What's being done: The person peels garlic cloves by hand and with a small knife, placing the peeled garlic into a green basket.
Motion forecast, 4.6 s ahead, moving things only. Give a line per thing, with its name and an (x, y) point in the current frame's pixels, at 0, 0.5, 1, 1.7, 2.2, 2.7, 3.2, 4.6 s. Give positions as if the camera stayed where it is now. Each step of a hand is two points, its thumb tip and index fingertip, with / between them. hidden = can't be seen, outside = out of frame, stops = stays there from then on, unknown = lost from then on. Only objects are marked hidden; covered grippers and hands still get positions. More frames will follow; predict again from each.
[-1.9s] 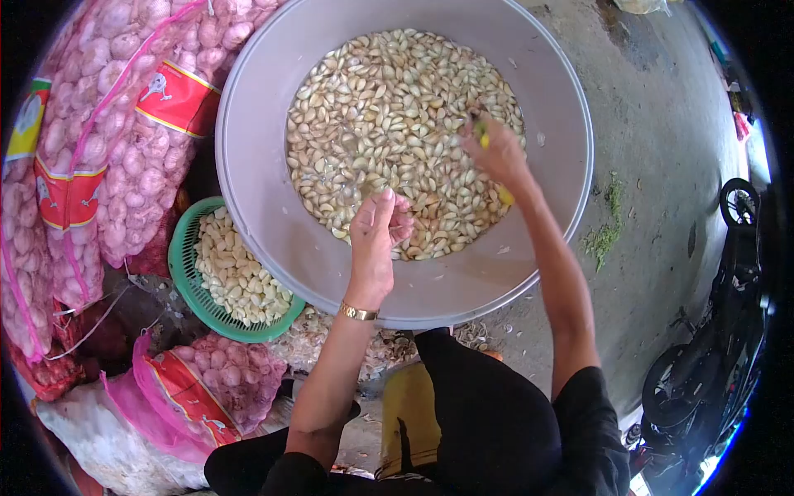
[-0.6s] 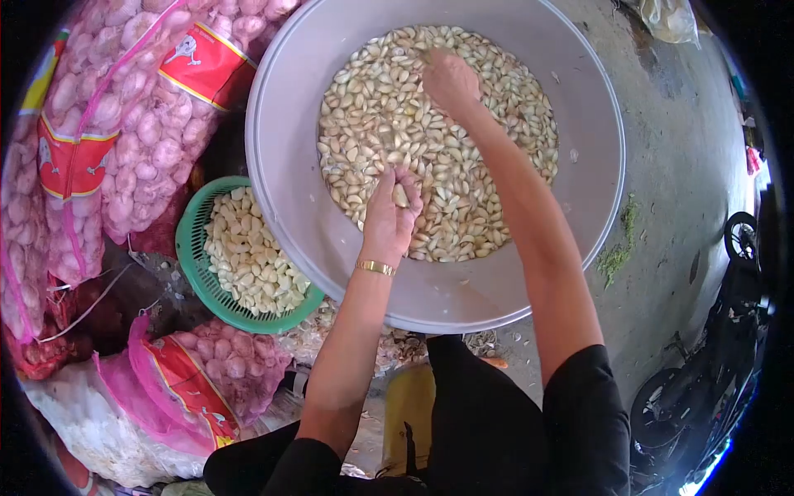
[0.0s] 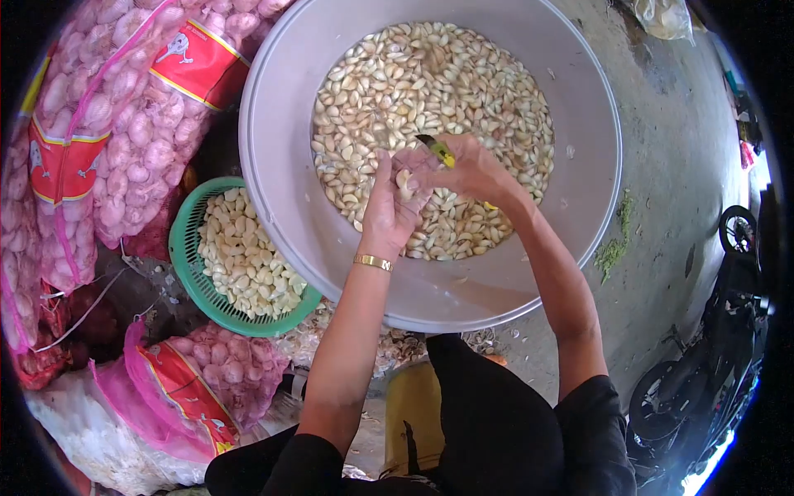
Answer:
small yellow-handled knife: (447, 159) (459, 69) (459, 126) (456, 52) (425, 26) (464, 54) (498, 76) (345, 73)
handful of garlic cloves: (406, 184) (403, 199) (401, 189) (400, 181) (392, 178) (391, 176) (391, 177) (383, 189)
left hand: (390, 153)/(409, 155) (394, 168)/(409, 172) (388, 157)/(403, 162) (378, 156)/(402, 155) (374, 152)/(391, 157) (368, 153)/(388, 154) (373, 150)/(390, 151) (369, 159)/(380, 159)
right hand: (417, 180)/(428, 164) (449, 78)/(455, 68) (425, 125)/(441, 124) (424, 67)/(438, 62) (426, 34)/(418, 14) (434, 50)/(446, 52) (474, 67)/(490, 64) (339, 78)/(334, 64)

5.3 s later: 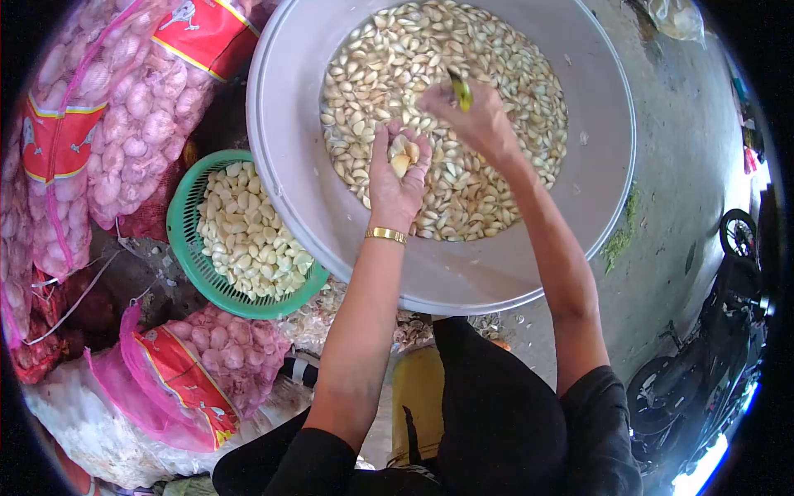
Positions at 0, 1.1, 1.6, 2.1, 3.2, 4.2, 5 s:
small yellow-handled knife: (464, 97) (469, 161) (528, 159) (552, 222) (518, 181) (513, 172) (481, 117)
handful of garlic cloves: (402, 156) (358, 168) (367, 165) (369, 158) (385, 159) (455, 200) (430, 192)
left hand: (377, 126)/(394, 125) (338, 133)/(344, 123) (349, 131)/(361, 128) (358, 124)/(369, 120) (381, 123)/(389, 123) (478, 174)/(480, 167) (438, 170)/(436, 156)
right hand: (424, 100)/(427, 101) (463, 172)/(462, 151) (517, 162)/(520, 154) (516, 213)/(517, 207) (499, 187)/(501, 183) (485, 169)/(488, 176) (480, 123)/(485, 120)

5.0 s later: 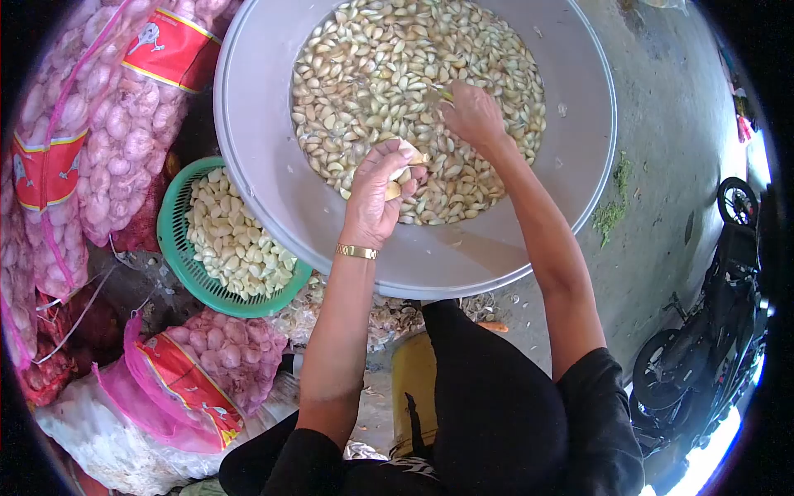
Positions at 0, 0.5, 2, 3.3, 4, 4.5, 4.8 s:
small yellow-handled knife: (449, 98) (479, 164) outside outside outside outside outside
handful of garlic cloves: (399, 177) (412, 209) outside outside outside outside outside
left hand: (404, 154)/(403, 141) (425, 174)/(416, 163) outside outside outside outside outside
right hand: (449, 104)/(454, 100) (434, 165)/(434, 163) outside outside outside outside outside

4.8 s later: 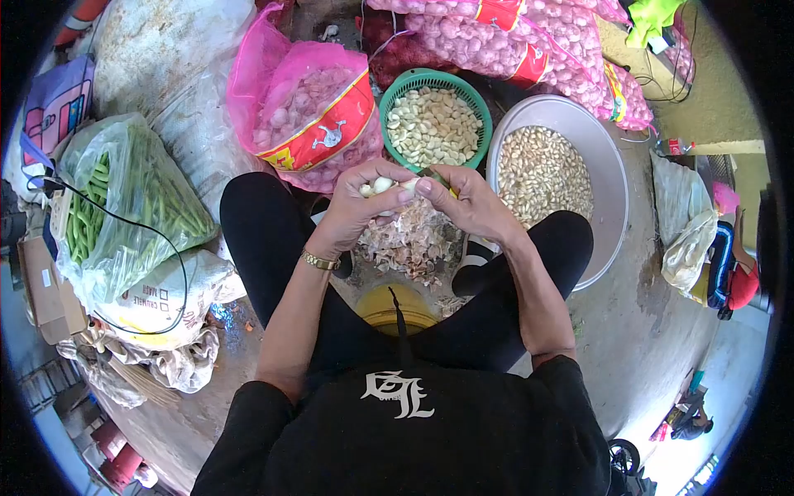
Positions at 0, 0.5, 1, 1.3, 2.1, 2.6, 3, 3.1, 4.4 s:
small yellow-handled knife: (447, 187) (441, 184) (443, 183) (439, 216) (458, 194) (463, 194) (457, 185) (455, 183) (456, 178)
handful of garlic cloves: (383, 187) (384, 187) (389, 190) (372, 173) (381, 184) (390, 187) (396, 190) (396, 190) (392, 183)
left hand: (407, 192)/(407, 179) (407, 181)/(407, 170) (411, 194)/(413, 178) (382, 169)/(379, 152) (397, 185)/(398, 162) (403, 183)/(409, 162) (395, 172)/(407, 162) (394, 171)/(406, 163) (407, 172)/(410, 158)
right hand: (420, 184)/(418, 191) (418, 180)/(426, 181) (421, 186)/(430, 187) (422, 229)/(438, 217) (419, 185)/(414, 178) (425, 179)/(419, 182) (422, 175)/(418, 178) (423, 177)/(418, 179) (425, 175)/(427, 178)

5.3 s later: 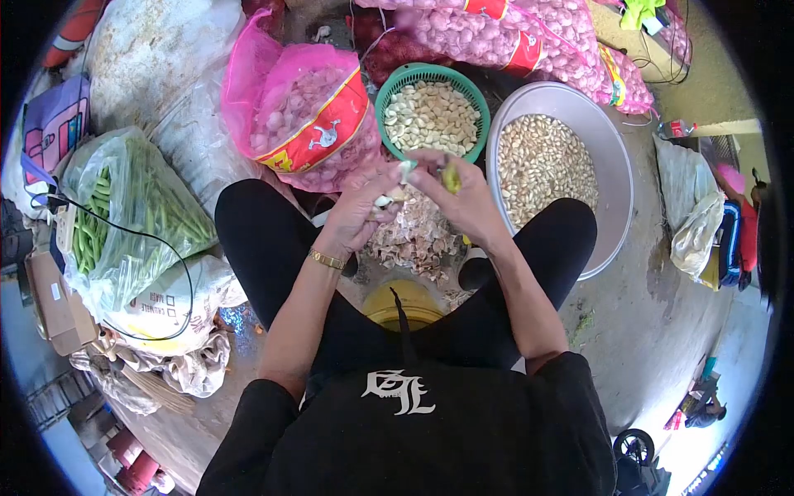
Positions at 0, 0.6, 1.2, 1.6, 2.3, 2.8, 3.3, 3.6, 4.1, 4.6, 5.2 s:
small yellow-handled knife: (450, 179) (441, 176) (441, 176) (441, 172) (452, 189) (427, 169) (426, 184) (430, 210) (443, 195) (444, 178) (460, 220)
handful of garlic cloves: (390, 191) (386, 186) (380, 175) (386, 175) (389, 182) (385, 181) (386, 186) (370, 174) (372, 173) (386, 178) (384, 183)
left hand: (394, 170)/(406, 168) (383, 158)/(398, 155) (388, 163)/(392, 156) (396, 167)/(401, 159) (406, 176)/(409, 169) (406, 173)/(409, 161) (394, 177)/(397, 163) (371, 158)/(376, 141) (380, 166)/(381, 150) (402, 174)/(405, 159) (400, 178)/(399, 172)
right hand: (414, 173)/(413, 166) (403, 179)/(408, 169) (411, 162)/(409, 159) (427, 147)/(420, 164) (423, 156)/(423, 190) (410, 172)/(424, 178) (407, 189)/(407, 183) (409, 215)/(423, 204) (426, 198)/(441, 185) (418, 169)/(421, 169) (422, 163)/(409, 193)

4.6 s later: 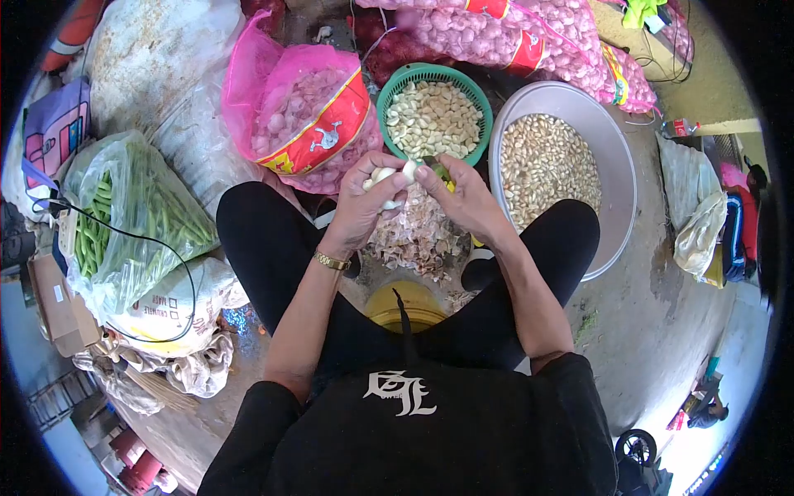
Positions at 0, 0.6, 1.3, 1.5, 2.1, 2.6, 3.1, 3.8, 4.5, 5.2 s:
small yellow-handled knife: (445, 181) (462, 223) (435, 179) (429, 182) (428, 216) (448, 199) (456, 187) (449, 178) (444, 171) (450, 175)
left hand: (403, 177)/(406, 162) (401, 181)/(400, 175) (406, 182)/(408, 168) (401, 174)/(406, 149) (377, 162)/(386, 150) (370, 161)/(378, 145) (380, 167)/(389, 152) (389, 160)/(399, 149) (399, 162)/(405, 151) (397, 159)/(407, 146)
right hand: (419, 172)/(422, 171) (423, 166)/(410, 197) (413, 179)/(423, 190) (415, 189)/(428, 179) (412, 223)/(431, 206) (425, 198)/(440, 194) (417, 181)/(417, 175) (417, 165)/(412, 167) (419, 166)/(424, 172) (419, 158)/(417, 163)

